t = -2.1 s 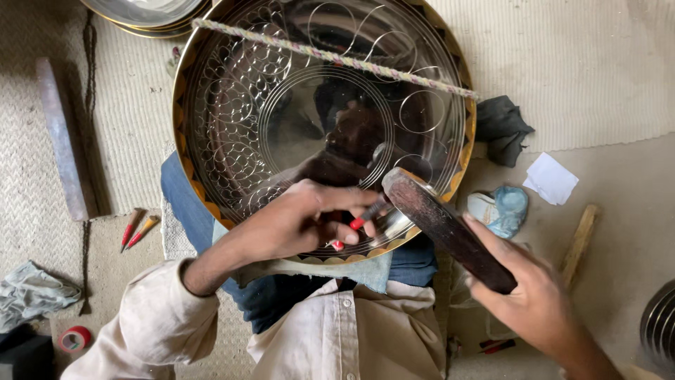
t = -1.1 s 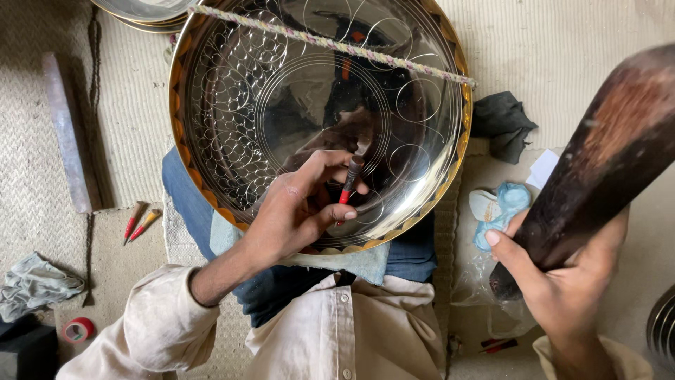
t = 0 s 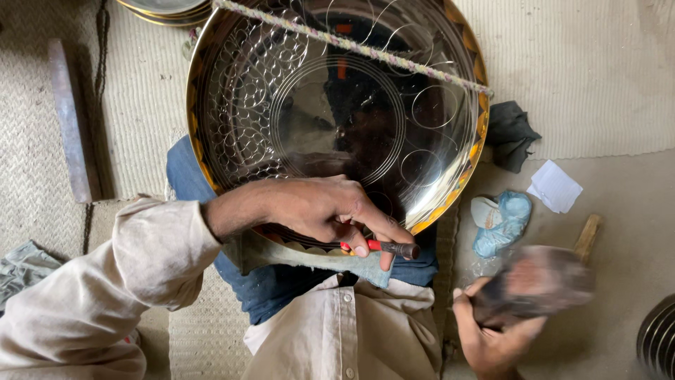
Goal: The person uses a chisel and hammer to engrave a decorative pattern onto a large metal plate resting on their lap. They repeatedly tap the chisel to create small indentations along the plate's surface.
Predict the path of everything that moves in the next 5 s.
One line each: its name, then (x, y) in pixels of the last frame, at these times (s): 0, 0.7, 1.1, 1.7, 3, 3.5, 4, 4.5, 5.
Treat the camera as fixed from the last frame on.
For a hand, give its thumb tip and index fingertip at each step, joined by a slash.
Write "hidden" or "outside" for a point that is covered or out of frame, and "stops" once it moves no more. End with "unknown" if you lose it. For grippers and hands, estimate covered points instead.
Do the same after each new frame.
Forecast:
small chisel with red band: (380, 247) (383, 233) (383, 220) (330, 184) (326, 184) (354, 185) (385, 216) (396, 232) (393, 225)
dark wooden mallet bar: (527, 287) (473, 263) (533, 250) (459, 177) (477, 80) (441, 140) (462, 225) (499, 254) (485, 255)
left hand: (338, 243)/(417, 241) (345, 228)/(422, 224) (342, 225)/(412, 200) (345, 201)/(326, 163) (348, 196)/(323, 165) (353, 200)/(358, 163) (345, 219)/(409, 196) (361, 225)/(425, 222) (349, 223)/(417, 215)
right hand: (458, 292)/(491, 273) (462, 290)/(496, 267) (475, 277)/(560, 248) (487, 214)/(509, 165) (490, 168)/(511, 71) (492, 201)/(467, 125) (483, 270)/(504, 222) (473, 286)/(528, 256) (470, 283)/(524, 257)

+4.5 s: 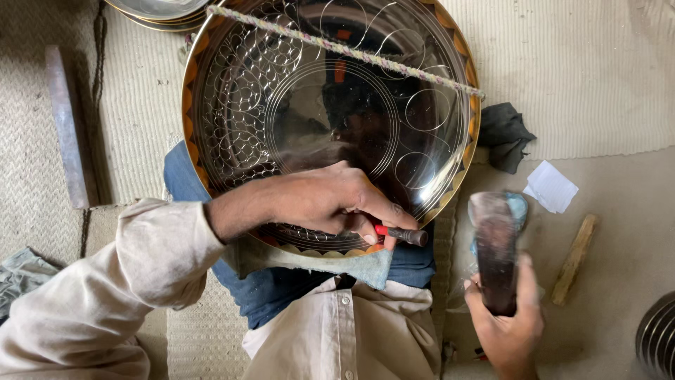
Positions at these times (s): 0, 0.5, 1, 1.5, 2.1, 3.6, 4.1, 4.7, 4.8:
small chisel with red band: (392, 232) (390, 224) (362, 189) (320, 184) (351, 178) (382, 204) (330, 166) (337, 175) (348, 175)
dark wooden mallet bar: (496, 253) (482, 254) (451, 199) (539, 84) (497, 133) (459, 227) (439, 173) (425, 115) (429, 152)
left hand: (359, 225)/(422, 221) (347, 223)/(414, 214) (344, 204)/(370, 160) (342, 189)/(315, 165) (355, 193)/(353, 160) (349, 212)/(407, 189) (348, 183)/(342, 143) (350, 187)/(337, 158) (357, 186)/(351, 152)
right hand: (471, 286)/(525, 255) (467, 282)/(521, 256) (475, 247)/(482, 189) (489, 159)/(533, 78) (511, 203)/(536, 119) (467, 263)/(496, 227) (483, 220)/(472, 155) (487, 171)/(449, 114) (493, 180)/(459, 123)

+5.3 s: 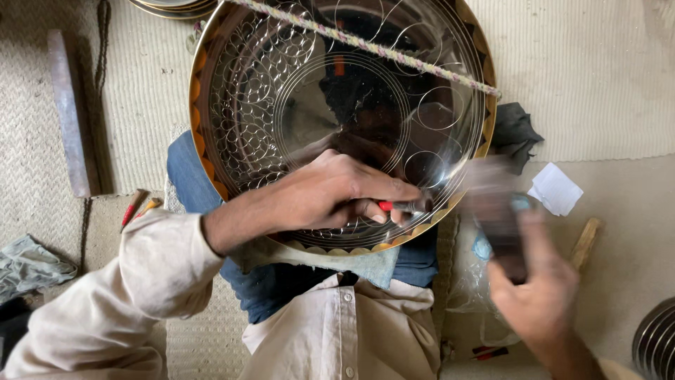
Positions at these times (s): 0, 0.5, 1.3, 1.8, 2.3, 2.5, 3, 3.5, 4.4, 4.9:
small chisel with red band: (394, 206) (401, 221) (366, 182) (337, 169) (380, 170) (394, 181) (410, 215) (402, 205) (308, 173) (355, 168)
dark wooden mallet bar: (498, 220) (467, 249) (447, 181) (595, 86) (474, 154) (476, 192) (505, 248) (472, 232) (547, 78) (456, 137)
left hand: (361, 203)/(417, 190) (366, 219)/(431, 216) (362, 190)/(373, 153) (357, 176)/(338, 155) (372, 184)/(391, 150) (371, 191)/(409, 164) (378, 205)/(441, 206) (362, 202)/(428, 196) (330, 181)/(300, 155) (357, 184)/(358, 145)
right hand: (492, 260)/(532, 208) (473, 269)/(501, 254) (486, 222)/(506, 159) (510, 164)/(543, 98) (513, 216)/(528, 141) (514, 238)/(546, 181) (475, 271)/(540, 253) (476, 266)/(508, 240) (486, 159)/(522, 85) (505, 188)/(503, 115)

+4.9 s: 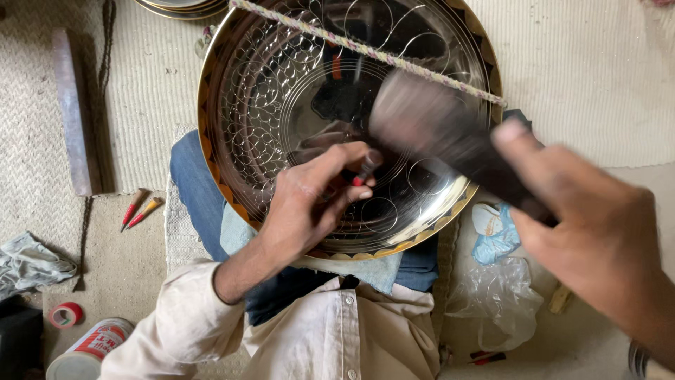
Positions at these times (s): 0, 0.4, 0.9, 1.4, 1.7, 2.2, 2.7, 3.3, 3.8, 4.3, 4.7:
small chisel with red band: (363, 174) (397, 203) (391, 198) (350, 174) (340, 177) (378, 182) (346, 171) (347, 177) (383, 187) (394, 215) (397, 203)
dark wooden mallet bar: (462, 146) (497, 217) (470, 223) (568, 102) (429, 152) (503, 145) (448, 137) (424, 145) (488, 211) (465, 254) (488, 246)
left hand: (364, 190)/(367, 151) (361, 198)/(429, 192) (355, 198)/(417, 178) (345, 185)/(352, 150) (348, 186)/(338, 156) (357, 189)/(392, 157) (350, 179)/(345, 152) (358, 182)/(345, 153) (362, 193)/(408, 169) (357, 208)/(424, 208) (369, 204)/(423, 194)
right hand: (510, 196)/(510, 125) (496, 251)/(535, 211) (483, 253)/(527, 216) (508, 186)/(568, 128) (499, 186)/(500, 140) (509, 196)/(546, 138) (503, 185)/(479, 127) (506, 196)/(491, 111) (490, 249)/(526, 205) (464, 276)/(517, 262) (461, 273)/(517, 250)

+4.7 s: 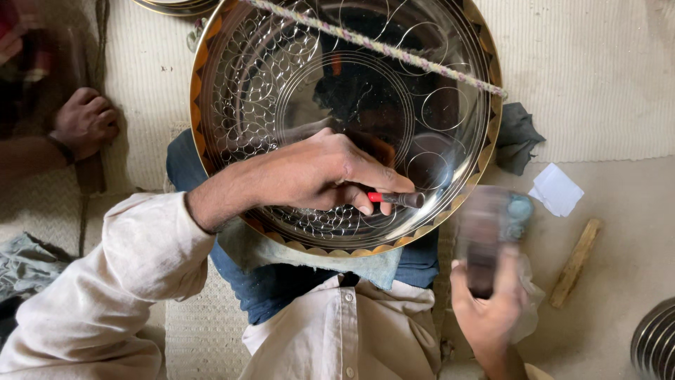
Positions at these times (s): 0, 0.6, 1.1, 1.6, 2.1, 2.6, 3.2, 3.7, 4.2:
small chisel with red band: (388, 197) (384, 202) (152, 218) (175, 183) (208, 160) (215, 225) (202, 191) (199, 196) (339, 177)
dark wooden mallet bar: (483, 241) (456, 227) (456, 235) (447, 238) (446, 245) hidden hidden hidden (562, 223)
left hand: (360, 199)/(414, 187) (355, 190)/(414, 181) (169, 205)/(138, 200) (188, 185)/(163, 165) (211, 162)/(195, 138) (225, 227)/(204, 207) (220, 198)/(197, 173) (221, 201)/(194, 180) (356, 193)/(359, 149)
right hand: (456, 268)/(512, 243) (466, 260)/(507, 235) (447, 264)/(473, 233) (437, 269)/(463, 245) (434, 262)/(452, 236) (437, 252)/(451, 224) (437, 260)/(449, 234) (441, 254)/(450, 229) (479, 244)/(531, 215)

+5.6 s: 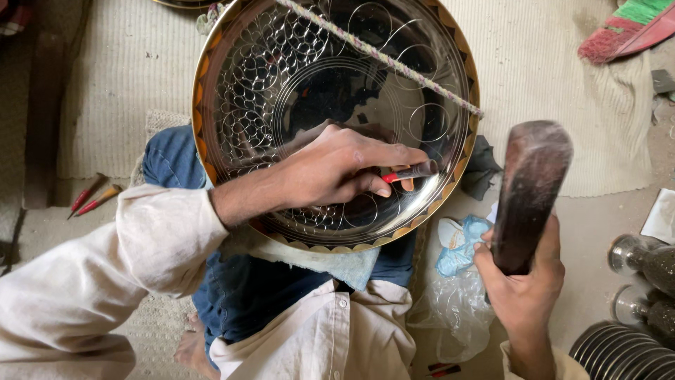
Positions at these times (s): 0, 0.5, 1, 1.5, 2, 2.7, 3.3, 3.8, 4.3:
small chisel with red band: (402, 174) (406, 194) (407, 207) (371, 167) (343, 161) (385, 178) (400, 210) (358, 164) (345, 168)
dark wooden mallet bar: (525, 201) (469, 224) (509, 250) (449, 179) (432, 137) (458, 199) (468, 241) (438, 145) (431, 150)
left hand: (386, 188)/(424, 154) (368, 192)/(432, 183) (370, 197)/(442, 201) (363, 173)/(386, 138) (348, 176)/(343, 130) (366, 186)/(402, 152) (365, 209)/(430, 200) (346, 185)/(361, 146) (350, 186)/(346, 145)
right hand: (484, 242)/(541, 192) (472, 266)/(502, 234) (451, 267)/(521, 239) (485, 210)/(484, 165) (486, 192)/(468, 110) (492, 246)/(500, 211) (445, 263)/(491, 240) (476, 198)/(473, 133) (476, 198)/(452, 119)

